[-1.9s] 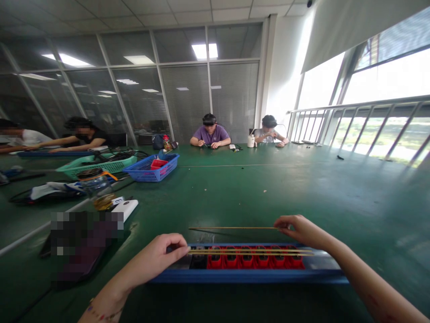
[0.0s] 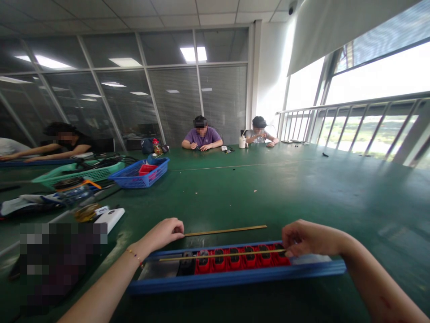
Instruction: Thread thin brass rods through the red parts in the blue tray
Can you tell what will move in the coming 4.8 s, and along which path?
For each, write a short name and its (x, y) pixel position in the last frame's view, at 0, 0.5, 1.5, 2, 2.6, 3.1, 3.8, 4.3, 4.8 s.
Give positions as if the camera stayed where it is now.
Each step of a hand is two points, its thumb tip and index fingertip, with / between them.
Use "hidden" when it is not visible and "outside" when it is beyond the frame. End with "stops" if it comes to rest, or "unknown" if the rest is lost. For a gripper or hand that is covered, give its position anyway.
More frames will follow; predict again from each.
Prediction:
thin brass rod: (225, 230) (225, 230) (218, 233) (223, 226) (230, 251) (232, 250) (241, 225) (216, 228) (221, 227)
thin brass rod: (225, 231) (222, 232) (217, 234) (222, 227) (229, 252) (232, 253) (237, 252) (239, 251) (224, 233)
thin brass rod: (227, 256) (238, 219) (216, 234) (221, 228) (228, 254) (231, 255) (233, 256) (227, 256) (227, 256)
left hand: (185, 235)/(183, 236) (177, 235)/(177, 237) (177, 237)/(180, 239) (178, 233)/(179, 236) (182, 254)/(182, 255) (182, 257)/(184, 257) (179, 248)/(180, 254) (181, 252)/(183, 257) (173, 233)/(174, 238)
right hand: (291, 257)/(289, 254) (289, 211)/(288, 219) (262, 228)/(253, 227) (269, 228)/(266, 229) (283, 249)/(279, 246) (281, 247)/(289, 253) (281, 216)/(288, 227) (261, 224)/(256, 226) (273, 209)/(269, 206)

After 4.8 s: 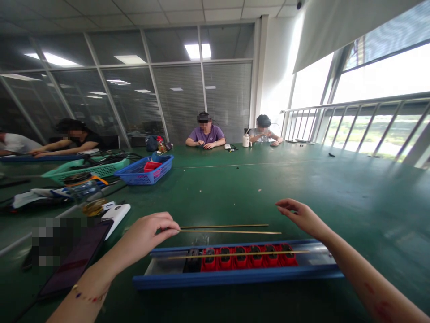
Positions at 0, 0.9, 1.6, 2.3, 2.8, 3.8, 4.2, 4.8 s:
thin brass rod: (225, 226) (225, 226) (225, 226) (226, 231) (238, 242) (235, 251) (233, 240) (231, 230)
thin brass rod: (230, 231) (230, 229) (226, 230) (225, 232) (238, 245) (236, 255) (224, 254) (227, 255)
thin brass rod: (234, 255) (244, 244) (225, 234) (225, 233) (238, 247) (235, 255) (224, 258) (227, 259)
left hand: (180, 231)/(181, 235) (189, 228)/(188, 229) (188, 238)/(187, 231) (184, 235)/(188, 237) (189, 245)/(192, 245) (191, 252)/(191, 254) (178, 227)/(181, 226) (194, 229)/(194, 230)
right hand: (280, 209)/(276, 206) (305, 232)/(308, 244) (265, 230)/(269, 230) (268, 230)/(261, 230) (291, 245)/(281, 234) (288, 248)/(283, 247) (291, 250)/(283, 235) (296, 252)/(297, 258)

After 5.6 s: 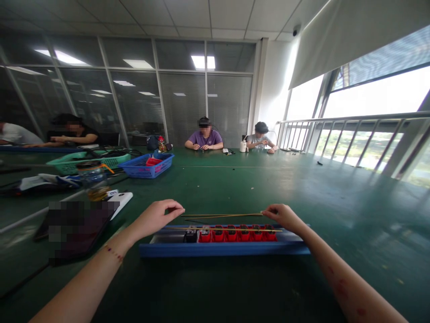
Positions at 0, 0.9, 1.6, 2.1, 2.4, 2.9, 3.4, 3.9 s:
thin brass rod: (220, 216) (220, 216) (224, 216) (225, 212) (229, 211) (232, 226) stops
thin brass rod: (223, 214) (218, 217) (224, 217) (225, 213) (229, 212) (232, 228) stops
thin brass rod: (222, 230) (220, 213) (223, 217) (224, 213) (228, 212) (232, 228) (231, 230) (230, 231)
left hand: (184, 210)/(185, 213) (173, 210)/(173, 210) (191, 216)/(195, 215) (190, 215)/(193, 216) (190, 214)/(195, 210) (193, 227)/(192, 227) (192, 226)/(193, 225) (190, 225)/(183, 233)
right hand: (262, 212)/(266, 218) (255, 217)/(255, 213) (258, 218)/(253, 217) (261, 215)/(257, 214) (268, 213)/(265, 213) (275, 230)/(272, 226) (276, 234)/(270, 228) (273, 227)/(272, 226)

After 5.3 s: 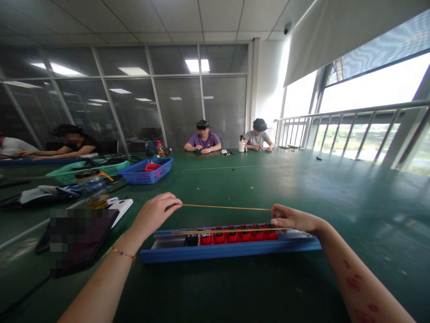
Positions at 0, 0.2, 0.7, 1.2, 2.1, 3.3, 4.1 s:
thin brass rod: (226, 207) (224, 212) (224, 214) stops
thin brass rod: (227, 230) (227, 230) (226, 230) (233, 217) (224, 219) (222, 219) (226, 218)
thin brass rod: (227, 232) (227, 232) (227, 232) (227, 232) (227, 232) (235, 218) (225, 219)
left hand: (181, 206)/(183, 206) (187, 209)/(187, 212) (190, 219)/(191, 221) (190, 219)/(192, 220) (192, 218)/(193, 220) (186, 210)/(191, 213) (193, 221)/(194, 220)
right hand: (273, 222)/(274, 220) (275, 225)/(277, 225) (275, 228)/(281, 236) (280, 200)/(283, 211) (260, 219)/(262, 217) (260, 218)/(260, 217) (263, 218)/(258, 216)

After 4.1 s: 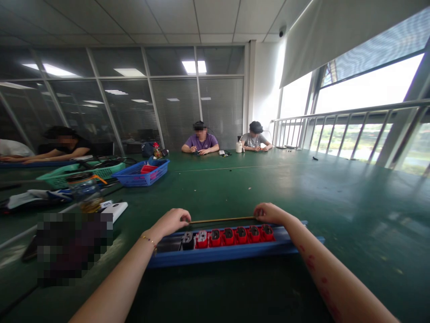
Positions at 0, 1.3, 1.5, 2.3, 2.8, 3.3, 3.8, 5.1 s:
thin brass rod: (222, 219) (223, 206) (225, 210) (225, 231) (223, 232) (237, 208) (223, 219) (220, 224)
thin brass rod: (222, 220) (223, 207) (226, 211) (227, 232) (226, 232) (233, 231) (234, 230) (223, 208)
thin brass rod: (222, 221) (223, 207) (226, 211) (229, 233) (229, 233) (235, 233) (236, 232) (227, 233)
left hand: (189, 223)/(191, 222) (189, 211)/(194, 207) (191, 212)/(192, 215) (189, 232)/(187, 233) (189, 232)/(186, 234) (189, 233)/(189, 232) (187, 232)/(183, 236) (181, 214)/(182, 217)
right hand: (261, 219)/(255, 218) (261, 205)/(256, 203) (264, 210)/(258, 208) (269, 228)/(267, 227) (267, 227)/(278, 231) (281, 188)/(286, 201) (261, 214)/(264, 215) (268, 208)/(262, 205)

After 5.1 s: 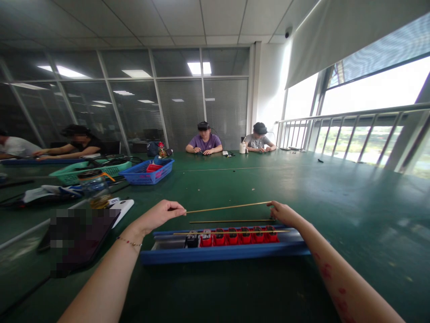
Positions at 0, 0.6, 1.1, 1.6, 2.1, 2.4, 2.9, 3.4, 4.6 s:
thin brass rod: (227, 207) (228, 221) (226, 221) (224, 222) (227, 223) (225, 222) (231, 221) (230, 220) (232, 216)
thin brass rod: (230, 232) (230, 232) (230, 232) (230, 232) (234, 232) (243, 226) (233, 220) stops
left hand: (187, 212)/(188, 215) (198, 224)/(194, 226) (194, 223)/(193, 224) (195, 214)/(192, 221) (191, 234)/(190, 234) (193, 218)/(194, 222) (192, 224)/(194, 225) (196, 226)/(197, 226) (197, 220)/(198, 221)
right hand: (272, 209)/(266, 206) (262, 220)/(263, 223) (261, 219)/(258, 222) (262, 218)/(259, 222) (262, 218)/(261, 223) (262, 217)/(260, 223) (265, 213)/(266, 220) (262, 213)/(265, 224) (270, 217)/(265, 217)

